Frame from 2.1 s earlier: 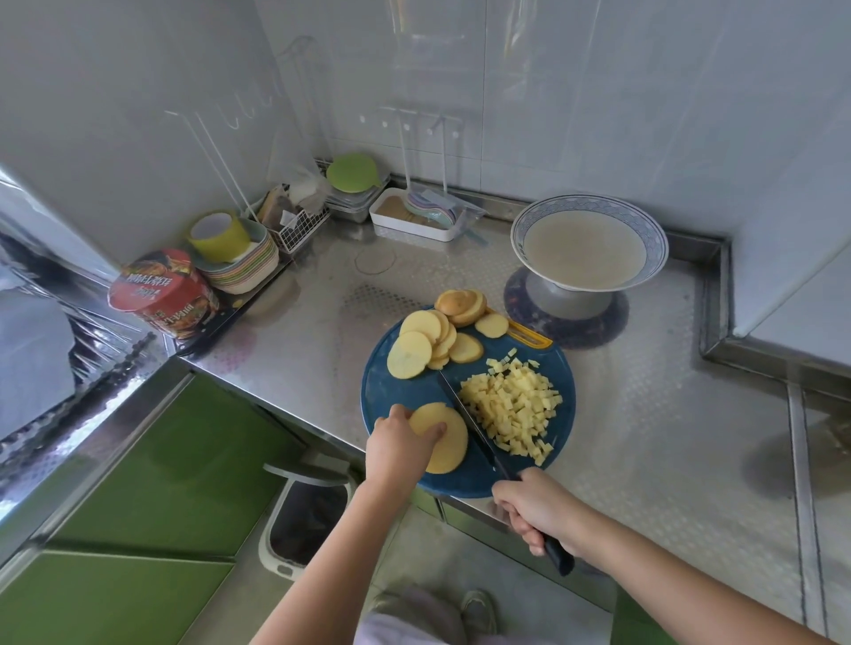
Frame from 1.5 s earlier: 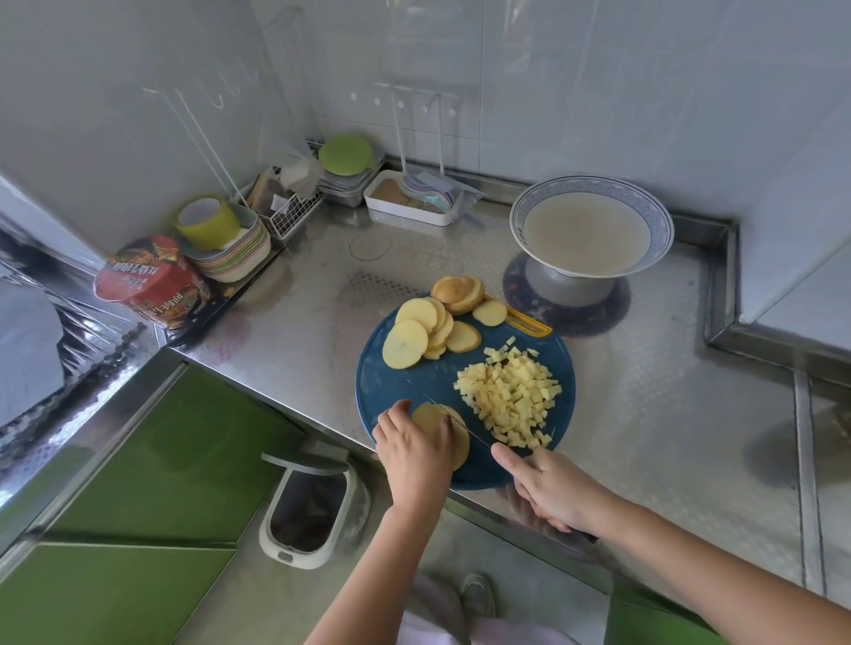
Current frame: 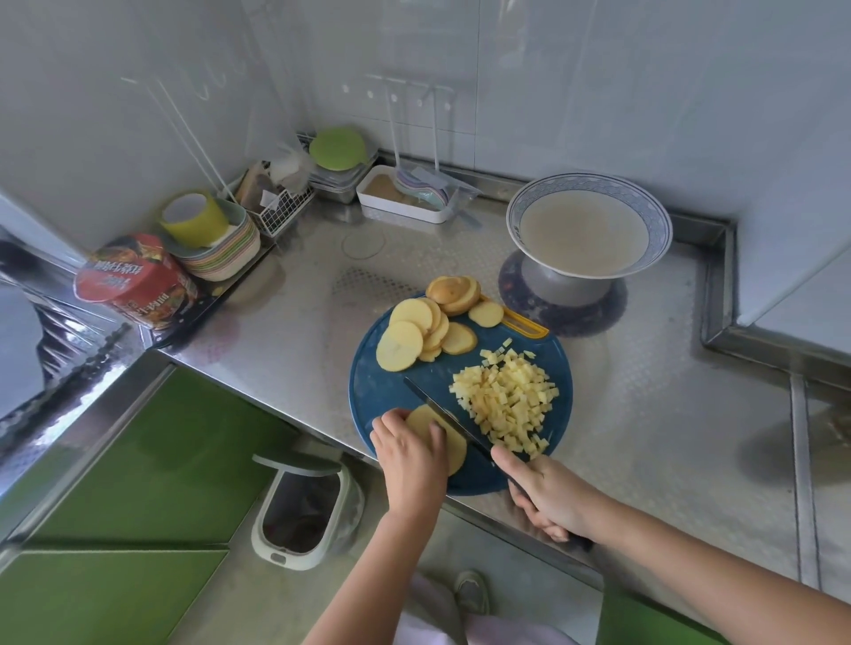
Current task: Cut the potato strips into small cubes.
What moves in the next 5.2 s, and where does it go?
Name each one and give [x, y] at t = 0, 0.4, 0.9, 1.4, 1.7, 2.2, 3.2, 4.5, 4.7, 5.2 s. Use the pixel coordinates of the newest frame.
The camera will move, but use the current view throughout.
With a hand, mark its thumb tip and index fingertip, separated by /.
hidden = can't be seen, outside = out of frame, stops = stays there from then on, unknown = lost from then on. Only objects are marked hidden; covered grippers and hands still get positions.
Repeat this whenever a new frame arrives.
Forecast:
black kitchen knife: [483, 450] [484, 457] [474, 450] [476, 449] [475, 460] [479, 460] [471, 451] [475, 456] [474, 458] [465, 458]
left hand: [431, 418]/[408, 413] [432, 416]/[408, 412] [433, 421]/[407, 417] [414, 422]/[411, 418] [410, 419]/[408, 423] [418, 419]/[408, 422] [420, 419]/[411, 423] stops
right hand: [490, 446]/[536, 503] [487, 452]/[534, 508] [471, 439]/[519, 493] [480, 440]/[520, 501] [481, 453]/[524, 514] [483, 456]/[530, 510] [466, 437]/[511, 492] [479, 444]/[521, 508] [474, 444]/[519, 510] [459, 442]/[506, 502]

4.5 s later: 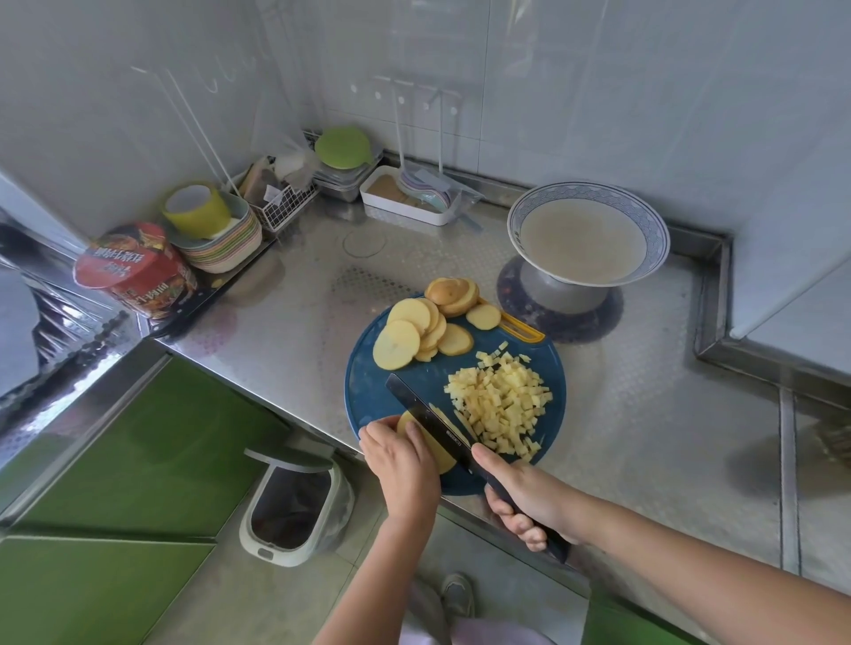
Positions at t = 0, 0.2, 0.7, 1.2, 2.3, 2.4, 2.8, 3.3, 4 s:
black kitchen knife: [467, 456] [465, 458] [457, 458] [460, 457] [429, 441] [435, 438] [450, 442] [453, 462] [451, 465]
right hand: [471, 444]/[510, 509] [467, 444]/[508, 511] [452, 442]/[496, 503] [467, 439]/[499, 503] [425, 429]/[458, 489] [429, 427]/[460, 486] [446, 425]/[477, 480] [454, 445]/[490, 510] [448, 451]/[492, 510]

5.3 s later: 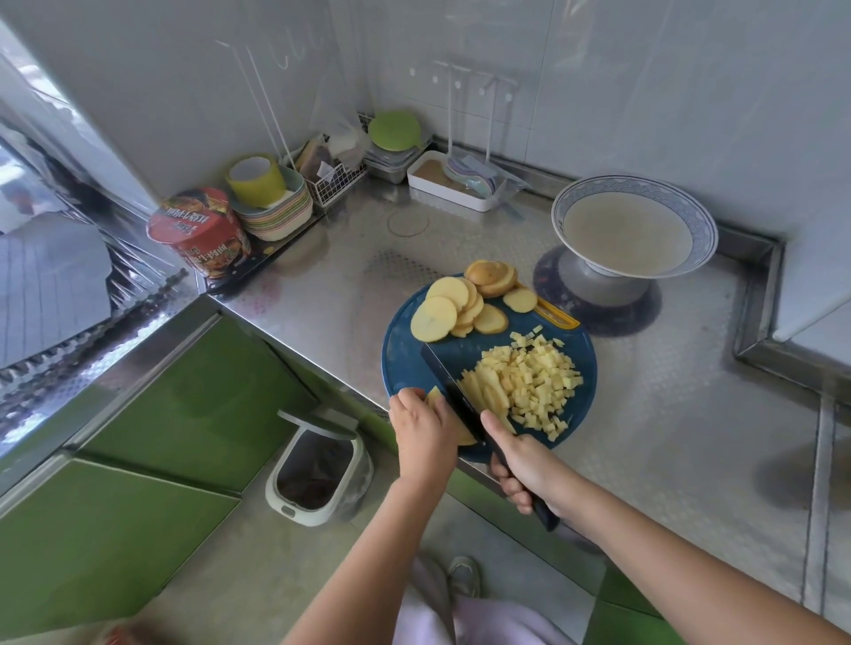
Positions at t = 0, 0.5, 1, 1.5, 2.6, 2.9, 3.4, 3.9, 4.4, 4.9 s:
left hand: [436, 391]/[428, 396] [445, 407]/[424, 406] [442, 395]/[426, 399] [444, 398]/[425, 402] [442, 399]/[427, 404] [444, 399]/[429, 406] [443, 400]/[428, 402] [442, 392]/[431, 406] [440, 406]/[431, 410] [437, 407]/[433, 411]
right hand: [480, 412]/[507, 469] [475, 416]/[506, 473] [484, 414]/[517, 475] [488, 414]/[522, 475] [472, 410]/[509, 470] [464, 405]/[497, 462] [474, 409]/[497, 468] [476, 406]/[506, 467] [480, 412]/[509, 474] [476, 417]/[511, 478]

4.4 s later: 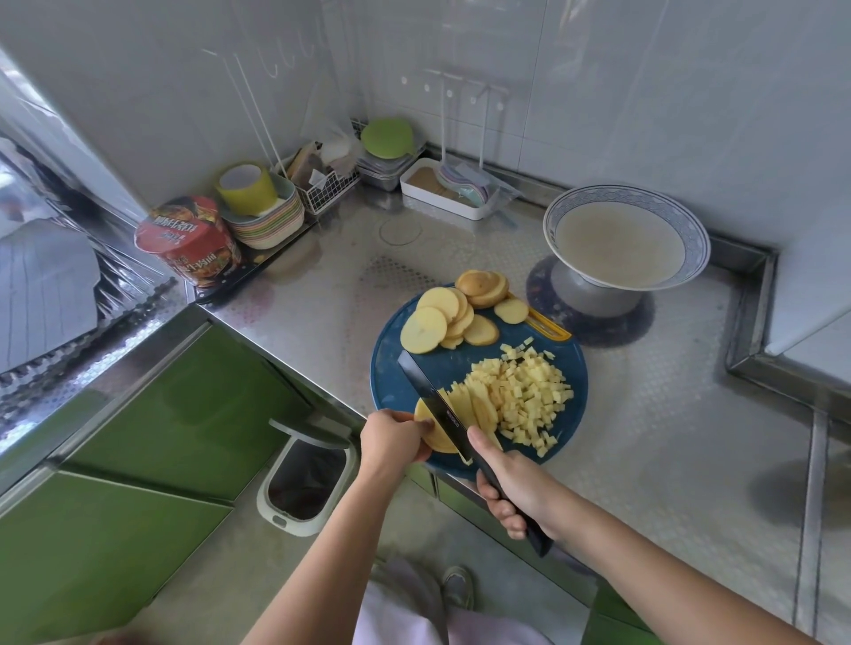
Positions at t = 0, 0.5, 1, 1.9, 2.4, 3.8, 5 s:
black kitchen knife: [465, 446] [462, 446] [457, 446] [460, 437] [461, 448] [443, 451] [455, 448]
left hand: [429, 419]/[419, 423] [426, 419]/[422, 424] [419, 424]/[424, 429] [432, 420]/[422, 437] [416, 426]/[418, 441] stops
right hand: [466, 427]/[496, 491] [462, 433]/[498, 495] [453, 428]/[486, 490] [463, 419]/[494, 481] [463, 434]/[497, 498] [444, 442]/[460, 490] [458, 430]/[489, 498]

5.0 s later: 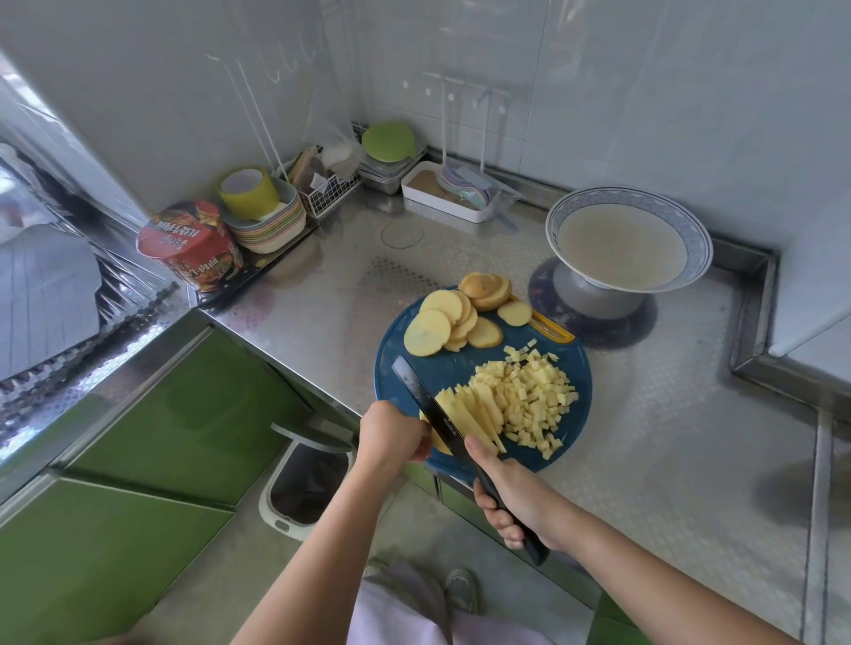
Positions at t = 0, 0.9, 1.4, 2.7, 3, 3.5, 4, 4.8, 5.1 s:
black kitchen knife: [461, 452] [457, 448] [452, 446] [461, 456] [471, 462] [517, 425] [528, 425] [526, 387] [535, 374]
stack of potato slices / strips: [463, 419] [463, 419] [463, 419] [463, 419] [463, 419] [468, 422] [479, 428] [474, 421] [462, 416]
left hand: [418, 428]/[425, 442] [412, 427]/[428, 438] [416, 430]/[427, 436] [417, 421]/[426, 436] [420, 420]/[424, 433] [436, 400]/[432, 434] [446, 369]/[402, 347] [463, 378]/[502, 341] [402, 391]/[407, 396]
right hand: [464, 434]/[496, 502] [455, 428]/[487, 494] [446, 427]/[477, 487] [457, 438]/[491, 502] [474, 445]/[503, 512] [523, 407]/[552, 476] [525, 440]/[569, 475] [510, 395]/[566, 427] [529, 380]/[574, 423]

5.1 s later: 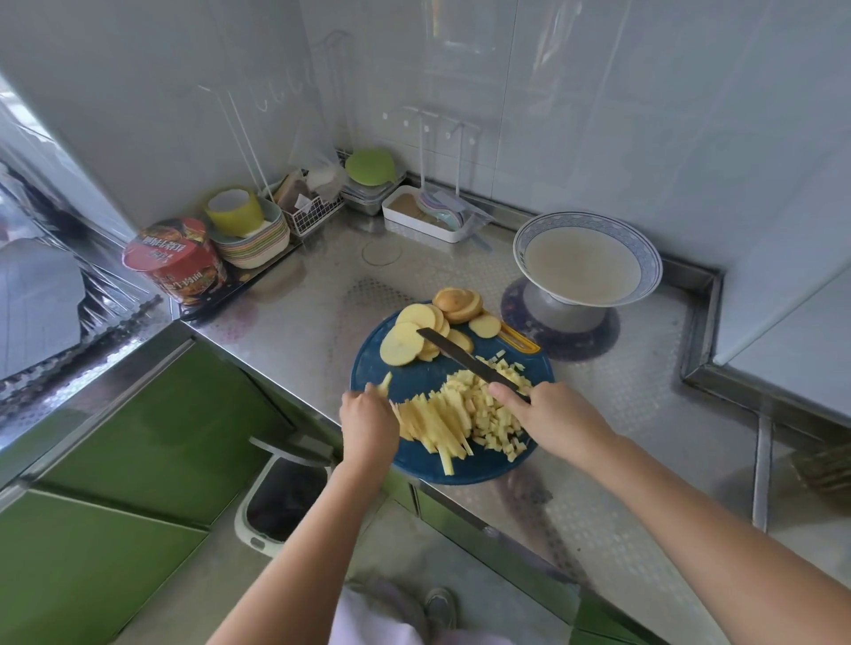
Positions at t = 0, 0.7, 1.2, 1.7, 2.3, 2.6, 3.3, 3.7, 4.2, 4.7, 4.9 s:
black kitchen knife: [497, 379] [499, 381] [499, 386] [486, 390] [470, 412] [458, 414] [449, 424] [449, 426] [444, 425] stops
stack of potato slices / strips: [432, 422] [428, 417] [424, 417] [422, 417] [405, 412] [407, 410] [413, 407] [403, 404] stops
left hand: [375, 397]/[380, 403] [470, 414]/[382, 397] [458, 423]/[396, 389] [460, 423]/[393, 390] [415, 436]/[408, 362] [414, 436]/[418, 367] [425, 437]/[416, 347] [418, 425]/[379, 346] [428, 429]/[376, 369] [429, 425]/[398, 371] [432, 428]/[396, 361]
right hand: [490, 384]/[533, 424] [498, 391]/[538, 436] [500, 398]/[538, 440] [490, 398]/[531, 447] [472, 414]/[507, 462] [459, 417]/[485, 469] [450, 425]/[468, 482] [450, 425]/[468, 481] [448, 425]/[467, 480] [437, 427]/[454, 482] [443, 426]/[458, 485]

